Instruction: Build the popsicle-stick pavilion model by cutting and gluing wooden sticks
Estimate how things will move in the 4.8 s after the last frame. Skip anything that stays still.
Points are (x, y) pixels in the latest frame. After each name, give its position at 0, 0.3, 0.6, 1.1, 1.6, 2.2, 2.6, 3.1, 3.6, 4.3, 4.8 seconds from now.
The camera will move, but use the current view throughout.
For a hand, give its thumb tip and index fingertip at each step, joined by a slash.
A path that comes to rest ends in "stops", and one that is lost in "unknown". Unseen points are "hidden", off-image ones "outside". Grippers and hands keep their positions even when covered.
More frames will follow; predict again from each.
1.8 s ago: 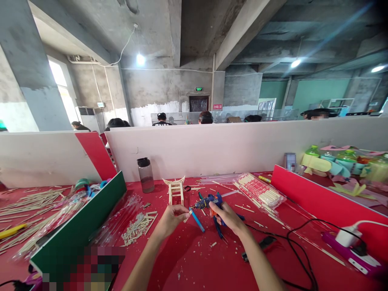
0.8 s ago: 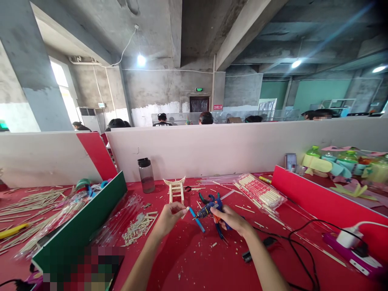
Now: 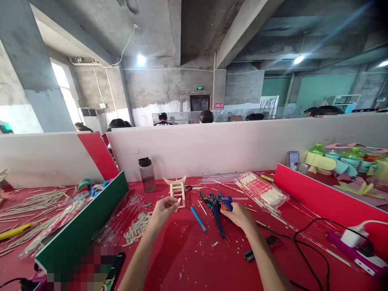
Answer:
short wooden stick piece: (178, 204) (176, 190) (176, 190) hidden hidden hidden hidden hidden hidden hidden hidden
left hand: (181, 202)/(178, 203) (178, 193)/(177, 193) (177, 191)/(176, 191) (179, 198)/(181, 196) (178, 199)/(180, 194) (178, 200)/(180, 195) (178, 200)/(180, 196) (177, 201)/(180, 197) (178, 200)/(180, 197) (174, 200)/(177, 196) (171, 193)/(173, 197)

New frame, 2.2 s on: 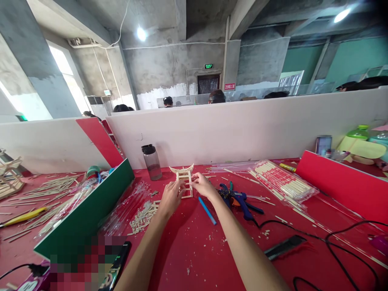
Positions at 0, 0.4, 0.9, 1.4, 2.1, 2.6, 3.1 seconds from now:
left hand: (184, 190)/(186, 185) (184, 190)/(186, 186) (183, 191)/(186, 187) (183, 190)/(186, 187) (180, 190)/(183, 186) (176, 183)/(178, 186) (179, 186)/(178, 186)

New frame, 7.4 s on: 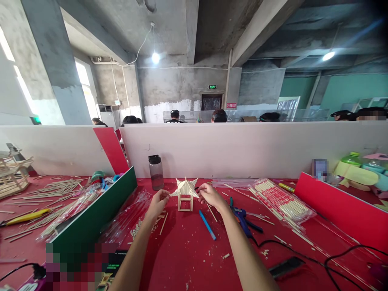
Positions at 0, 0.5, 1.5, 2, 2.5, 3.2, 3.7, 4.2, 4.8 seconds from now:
left hand: (171, 197)/(169, 196) (175, 195)/(181, 201) (205, 245)/(201, 257) (203, 232)/(212, 242) (159, 257)/(157, 236) (161, 263)/(154, 242) (116, 272)/(127, 247) (116, 264)/(125, 251) (232, 244)/(227, 248)
right hand: (200, 192)/(199, 191) (181, 235)/(186, 236) outside (192, 286)/(190, 288) (195, 251)/(195, 258) (196, 254)/(196, 261) (197, 255)/(198, 262) (196, 255)/(197, 263) (202, 262)/(197, 253)

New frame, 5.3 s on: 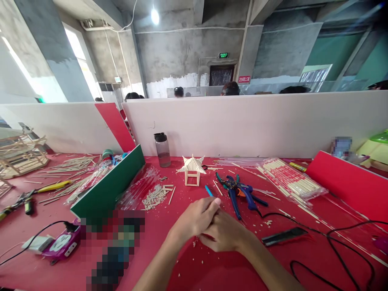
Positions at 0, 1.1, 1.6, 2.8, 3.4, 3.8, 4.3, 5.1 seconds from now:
right hand: (199, 233)/(200, 233) (201, 219)/(206, 227) (201, 219)/(206, 227) (201, 219)/(206, 226) (206, 198)/(207, 206) (200, 173)/(200, 167) (201, 168)/(199, 164) (199, 167)/(197, 163)

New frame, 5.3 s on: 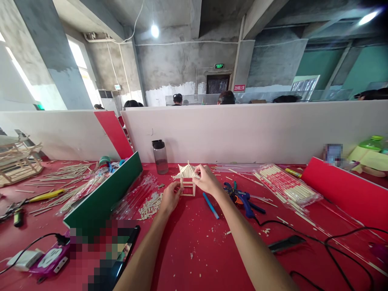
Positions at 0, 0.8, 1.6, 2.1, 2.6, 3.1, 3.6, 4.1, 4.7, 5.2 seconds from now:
short wooden stick piece: hidden hidden (187, 196) (181, 194) (186, 195) (190, 197) (198, 201) (199, 202) (199, 204) (202, 205)
left hand: (183, 189)/(185, 187) (184, 197)/(189, 198) (188, 197)/(189, 198) (184, 193)/(181, 197) (191, 195)/(186, 200) (195, 196)/(192, 197) (202, 202)/(197, 204) (198, 199)/(195, 200) (187, 191)/(188, 195) (190, 199)/(198, 197)
right hand: (195, 179)/(195, 174) (193, 180)/(194, 173) (193, 179)/(187, 167) (196, 177)/(189, 167) (197, 177)/(190, 169) (202, 185)/(202, 184) (199, 198)/(199, 199) (198, 198)/(199, 201) (198, 201)/(199, 206) (201, 201)/(201, 207)

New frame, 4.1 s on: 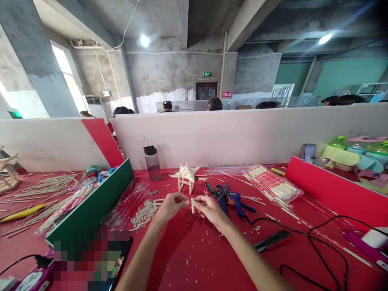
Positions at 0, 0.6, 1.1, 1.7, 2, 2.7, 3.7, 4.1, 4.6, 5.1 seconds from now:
short wooden stick piece: (193, 205) (193, 208) (196, 208) (196, 208) (196, 209) (195, 209) (200, 198) (197, 198) (194, 203) (193, 205)
left hand: (192, 202)/(189, 204) (181, 195)/(182, 199) (184, 203)/(192, 201) (189, 205)/(192, 203) (188, 204)/(191, 203) (189, 203)/(190, 205) (190, 204)/(190, 205) (195, 203)/(195, 203) (189, 202)/(190, 205) (187, 199)/(184, 201)
right hand: (192, 202)/(193, 205) (192, 204)/(193, 210) (195, 204)/(195, 210) (194, 204)/(195, 210) (194, 205)/(196, 212) (194, 206)/(196, 213) (199, 194)/(199, 192) (200, 195)/(201, 193) (193, 204)/(199, 203) (193, 206)/(192, 204)

